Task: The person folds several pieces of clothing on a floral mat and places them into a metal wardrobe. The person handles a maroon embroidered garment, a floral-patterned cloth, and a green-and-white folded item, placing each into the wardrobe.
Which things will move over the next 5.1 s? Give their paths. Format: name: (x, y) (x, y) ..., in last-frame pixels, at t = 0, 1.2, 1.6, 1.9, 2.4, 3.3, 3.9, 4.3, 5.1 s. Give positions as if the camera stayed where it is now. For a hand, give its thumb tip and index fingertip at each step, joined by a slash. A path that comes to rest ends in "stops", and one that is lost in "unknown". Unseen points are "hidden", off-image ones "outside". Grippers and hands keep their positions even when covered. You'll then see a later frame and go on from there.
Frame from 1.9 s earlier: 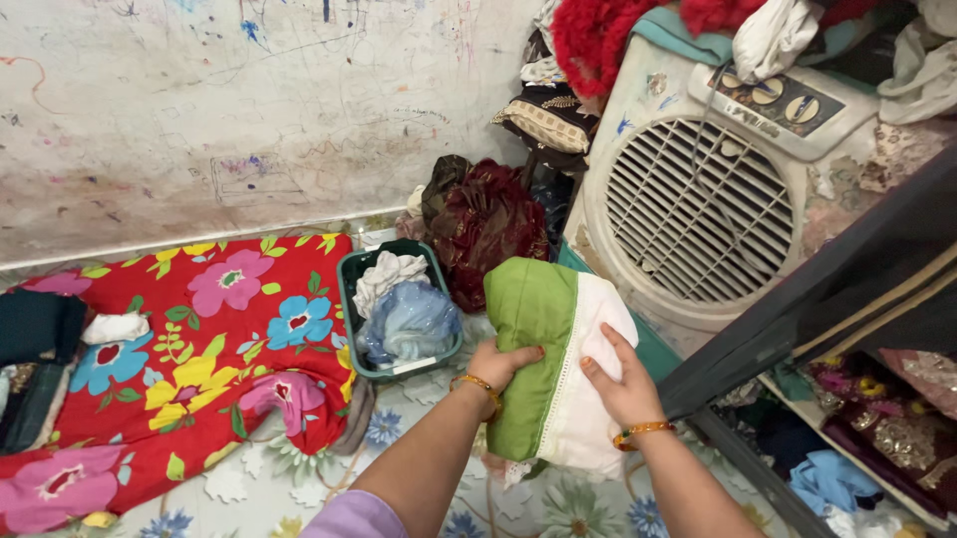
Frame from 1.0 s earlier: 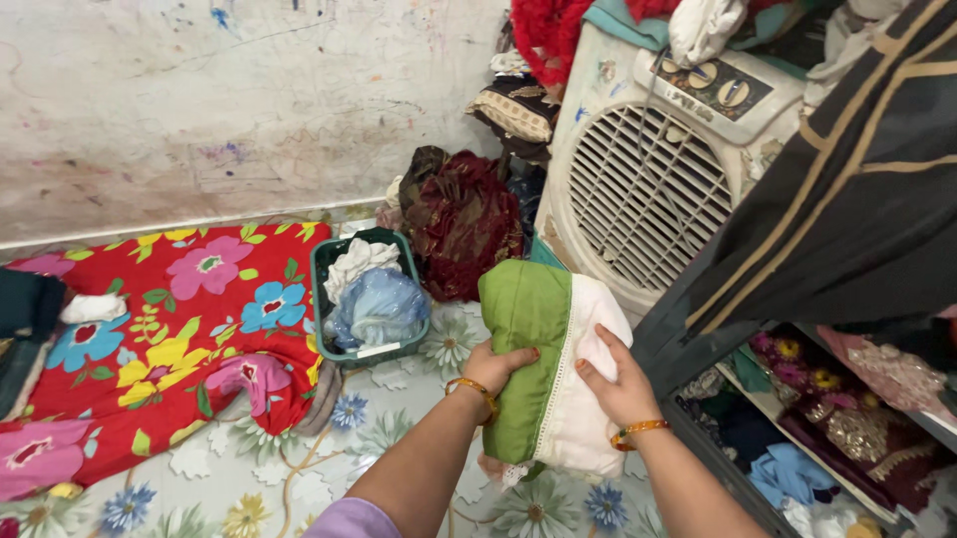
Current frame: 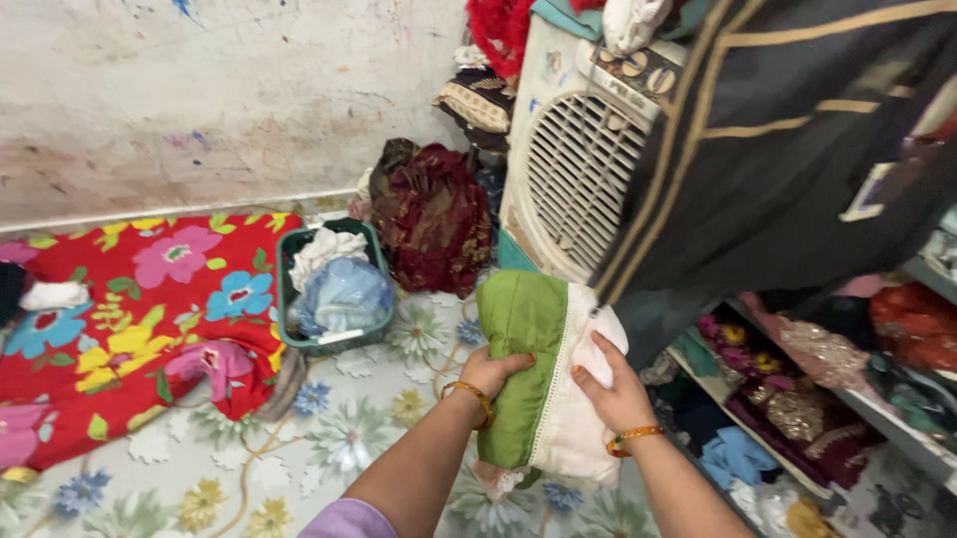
green-and-white folded garment: (549, 375) (669, 400) (724, 395) (752, 398) (754, 389) (719, 396) (672, 387) (686, 389) (821, 419)
left hand: (533, 355)/(530, 347) (646, 381)/(635, 373) (696, 379)/(679, 371) (723, 383)/(704, 375) (728, 371)/(707, 366) (703, 386)/(687, 381) (660, 382)/(653, 373) (673, 380)/(668, 371) (812, 407)/(814, 396)
right hand: (574, 369)/(592, 333) (682, 397)/(696, 361) (731, 387)/(738, 349) (750, 388)/(751, 349) (751, 381)/(755, 345) (720, 390)/(723, 363) (676, 383)/(683, 360) (699, 383)/(701, 362) (841, 433)/(862, 414)

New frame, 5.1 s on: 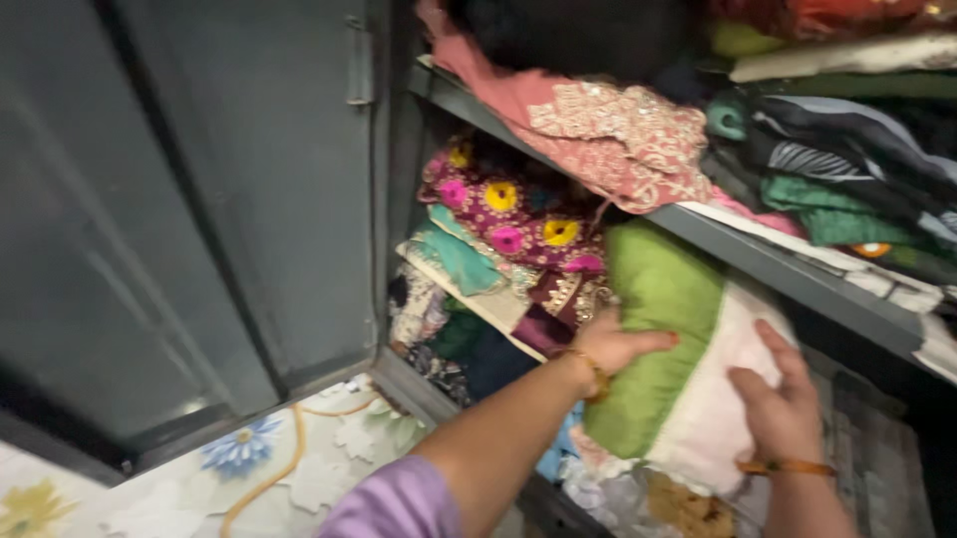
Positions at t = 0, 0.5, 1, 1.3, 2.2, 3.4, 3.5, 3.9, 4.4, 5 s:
green-and-white folded garment: (695, 359) (833, 411) (855, 436) (858, 416) outside stops
left hand: (674, 339)/(675, 317) (808, 374)/(774, 341) (824, 472)/(805, 381) (792, 466)/(782, 384) (676, 391)/(682, 303) outside outside unknown
right hand: (734, 373)/(758, 328) (885, 409)/(925, 393) (832, 432)/(865, 398) (786, 432)/(811, 403) (675, 369)/(699, 331) outside outside unknown

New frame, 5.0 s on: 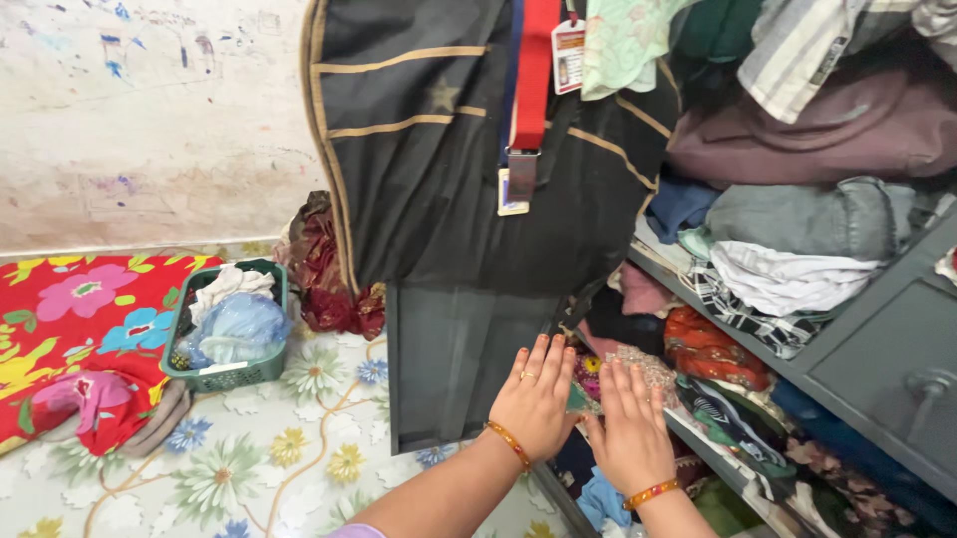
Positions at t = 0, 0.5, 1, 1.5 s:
left hand: (580, 418)/(566, 348) (492, 388)/(487, 322) (462, 394)/(458, 323) (443, 396)/(432, 324)
right hand: (587, 415)/(607, 364) (511, 389)/(531, 344) (483, 388)/(507, 345) (460, 391)/(480, 342)

